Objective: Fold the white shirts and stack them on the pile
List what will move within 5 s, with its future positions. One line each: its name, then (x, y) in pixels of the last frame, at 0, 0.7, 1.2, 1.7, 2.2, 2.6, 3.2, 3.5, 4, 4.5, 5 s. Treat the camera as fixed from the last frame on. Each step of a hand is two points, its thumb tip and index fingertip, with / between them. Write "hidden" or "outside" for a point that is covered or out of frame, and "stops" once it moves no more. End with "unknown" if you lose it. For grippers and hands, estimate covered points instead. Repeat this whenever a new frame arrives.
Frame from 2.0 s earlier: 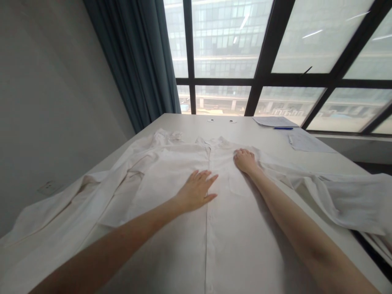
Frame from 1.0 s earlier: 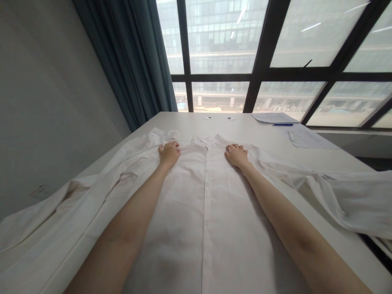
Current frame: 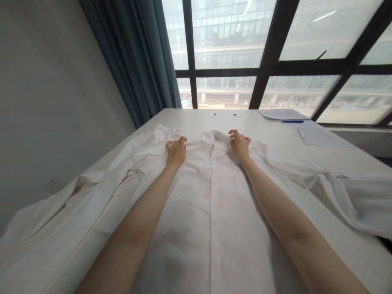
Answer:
white button-up shirt: (212, 204) (211, 204) (211, 204) (211, 209) (211, 209) (211, 209) (211, 209) (211, 209) (210, 226) (211, 252) (211, 242)
left hand: (184, 146)/(187, 141) (188, 149)/(191, 145) (191, 148)/(193, 140) (208, 153)/(206, 145) (188, 150)/(185, 141) (208, 163)/(206, 154) (180, 158)/(181, 152) (165, 163)/(165, 155) (206, 215)/(211, 195) (211, 205)/(232, 209) (184, 282)/(197, 227)
right hand: (234, 142)/(228, 133) (227, 144)/(224, 136) (222, 148)/(220, 148) (226, 148)/(225, 143) (244, 147)/(245, 141) (224, 158)/(223, 151) (250, 155)/(249, 154) (275, 165)/(270, 159) outside (285, 245)/(264, 226) (274, 205)/(255, 191)

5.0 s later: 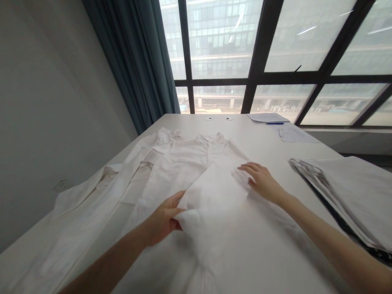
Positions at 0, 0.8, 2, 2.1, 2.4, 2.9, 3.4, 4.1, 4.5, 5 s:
white button-up shirt: (207, 209) (207, 210) (207, 200) (207, 201) (207, 201) (208, 205) (208, 205) (207, 212) stops
left hand: (190, 215)/(197, 193) (169, 240)/(180, 222) (165, 243)/(177, 222) (162, 243)/(174, 223) (159, 243)/(177, 225) (204, 273)/(215, 238) (189, 271)/(206, 242) (153, 235)/(152, 240) (176, 265)/(179, 254) (168, 243)/(171, 244)
right hand: (250, 180)/(238, 172) (267, 168)/(262, 167) (242, 150)/(239, 143) (234, 152)/(230, 148) (229, 153)/(229, 148) (220, 169)/(218, 162) (230, 158)/(229, 154) (239, 178)/(234, 172) (238, 181)/(231, 179) (238, 182)/(231, 180)

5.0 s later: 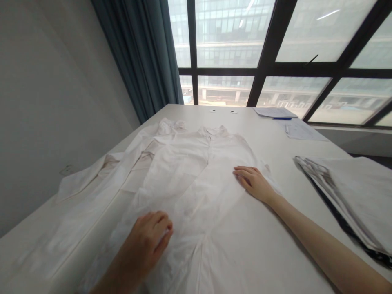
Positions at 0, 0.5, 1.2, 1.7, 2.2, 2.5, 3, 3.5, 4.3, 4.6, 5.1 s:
left hand: (167, 232)/(170, 232) (166, 220)/(161, 227) (158, 214)/(158, 213) (174, 236)/(188, 218) (179, 246)/(195, 229) (183, 248)/(195, 229) (183, 249)/(196, 228) (179, 247)/(195, 230) (191, 212)/(200, 198) (189, 202)/(190, 205) (191, 202)/(194, 204)
right hand: (239, 177)/(232, 174) (229, 163)/(220, 161) (221, 149)/(219, 149) (227, 150)/(227, 146) (230, 144)/(233, 139) (231, 143)/(234, 138) (231, 142)/(232, 136) (224, 176)/(218, 165) (245, 163)/(242, 157) (229, 175)/(221, 168) (203, 192)/(204, 193)

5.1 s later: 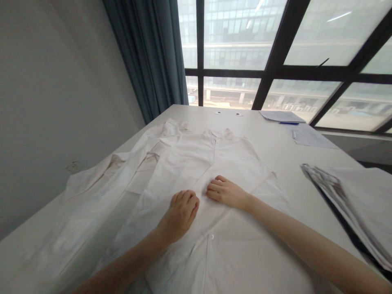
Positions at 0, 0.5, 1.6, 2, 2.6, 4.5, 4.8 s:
white button-up shirt: (213, 205) (213, 204) (211, 205) (211, 207) (210, 209) (212, 189) (210, 194)
left hand: (195, 206)/(198, 208) (202, 218)/(213, 201) (106, 183)/(105, 191) unknown
right hand: (208, 197)/(209, 197) (222, 184)/(215, 184) (229, 180)/(224, 170) (221, 184)/(212, 179) (223, 196)/(228, 204) (257, 220)/(248, 221) (262, 165)/(257, 163)

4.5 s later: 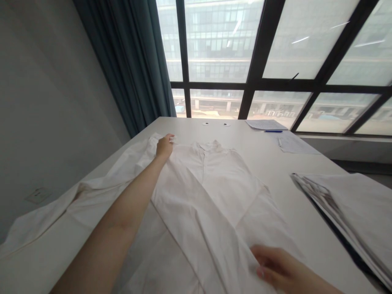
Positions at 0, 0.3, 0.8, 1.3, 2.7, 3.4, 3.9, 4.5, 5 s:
left hand: (173, 144)/(174, 136) (171, 147)/(171, 142) (170, 148)/(175, 143) (183, 149)/(186, 148) (182, 146)/(183, 143) (195, 157)/(195, 151) (194, 154)/(194, 140) (192, 157)/(197, 154) (189, 158)/(197, 155)
right hand: (255, 255)/(246, 254) (254, 180)/(249, 177) (234, 158)/(236, 154) (234, 159)/(230, 154) (219, 152)/(221, 148) (224, 151)/(218, 147) (226, 156)/(218, 156) (222, 160)/(218, 156) (226, 158)/(222, 151)

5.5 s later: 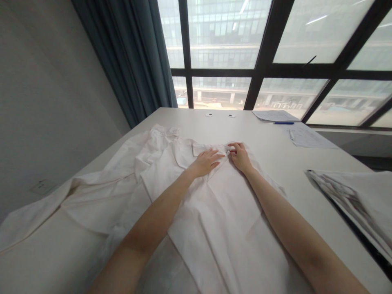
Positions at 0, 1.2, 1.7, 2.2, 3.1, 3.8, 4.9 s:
left hand: (215, 161)/(222, 156) (195, 151)/(197, 145) (198, 154)/(203, 146) (205, 152)/(205, 146) (198, 152)/(199, 147) (176, 145)/(180, 140) (177, 146)/(179, 144)
right hand: (232, 154)/(227, 146) (233, 153)/(227, 148) (228, 154)/(223, 148) (222, 155)/(222, 150) (220, 152)/(224, 144) (233, 231)/(225, 223) (253, 266)/(244, 259)

